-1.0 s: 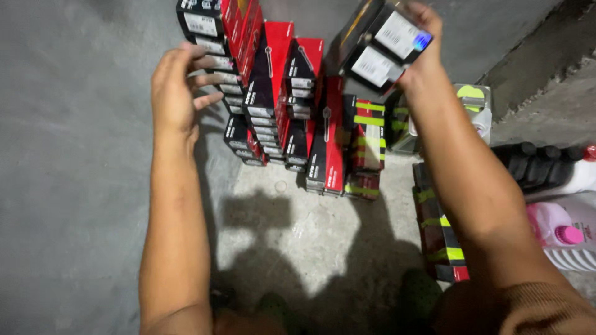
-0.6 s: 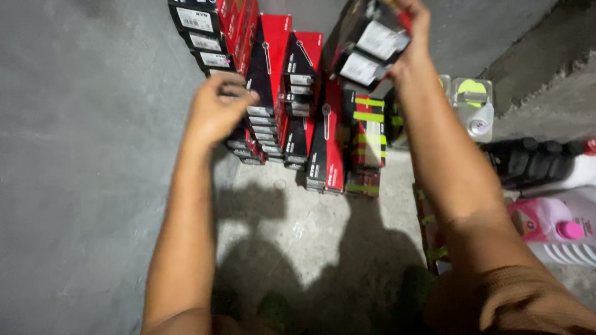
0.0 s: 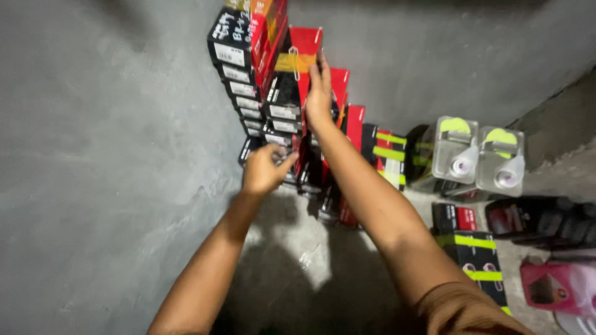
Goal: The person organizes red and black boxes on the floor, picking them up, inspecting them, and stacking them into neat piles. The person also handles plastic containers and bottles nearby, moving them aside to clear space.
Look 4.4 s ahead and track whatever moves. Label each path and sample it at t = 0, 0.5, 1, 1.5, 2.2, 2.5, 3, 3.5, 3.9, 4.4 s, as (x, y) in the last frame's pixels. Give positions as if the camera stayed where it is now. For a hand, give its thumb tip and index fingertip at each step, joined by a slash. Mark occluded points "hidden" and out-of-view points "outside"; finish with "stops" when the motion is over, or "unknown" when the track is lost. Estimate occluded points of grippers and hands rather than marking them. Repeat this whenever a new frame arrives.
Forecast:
pair of red and black boxes with orange tape: (294, 74) (294, 59) (291, 62) (293, 111) stops
black box bundle with neon tape: (470, 261) (470, 261) (470, 261) (470, 261) (468, 265) (471, 262) (434, 296) (429, 286) (433, 277) (438, 280)
left hand: (296, 155)/(282, 155) (298, 145)/(284, 154) (297, 147)/(277, 156) (296, 178)/(276, 177) (334, 250)/(316, 247) (334, 252)/(317, 247) (328, 255)/(318, 248) (334, 248)/(322, 245) (330, 247)/(317, 246) (339, 227)/(323, 231)
right hand: (310, 57)/(319, 41) (291, 70)/(310, 41) (288, 114)/(312, 60) (326, 135)/(347, 95) (461, 283)/(515, 246) (476, 284)/(516, 238) (434, 307)/(488, 277) (419, 290)/(480, 284) (422, 276)/(484, 268) (373, 215)/(377, 213)

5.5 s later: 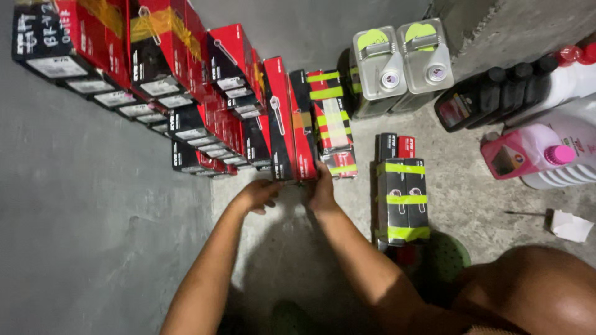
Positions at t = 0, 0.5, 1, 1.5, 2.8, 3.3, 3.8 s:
long red and black box with orange tape: (302, 122) (302, 121) (303, 119) (305, 119) (274, 100) (273, 101) (269, 100)
left hand: (287, 179)/(282, 186) (286, 171)/(288, 181) (286, 172)/(287, 180) (285, 175)/(284, 182) (280, 178)/(283, 168) (281, 178)/(283, 163) (289, 170)/(285, 154)
right hand: (316, 152)/(300, 149) (306, 145)/(299, 146) (316, 144)/(302, 142) (320, 144)/(304, 141) (281, 162)/(285, 159) (283, 146)/(293, 133) (276, 140)/(282, 105)

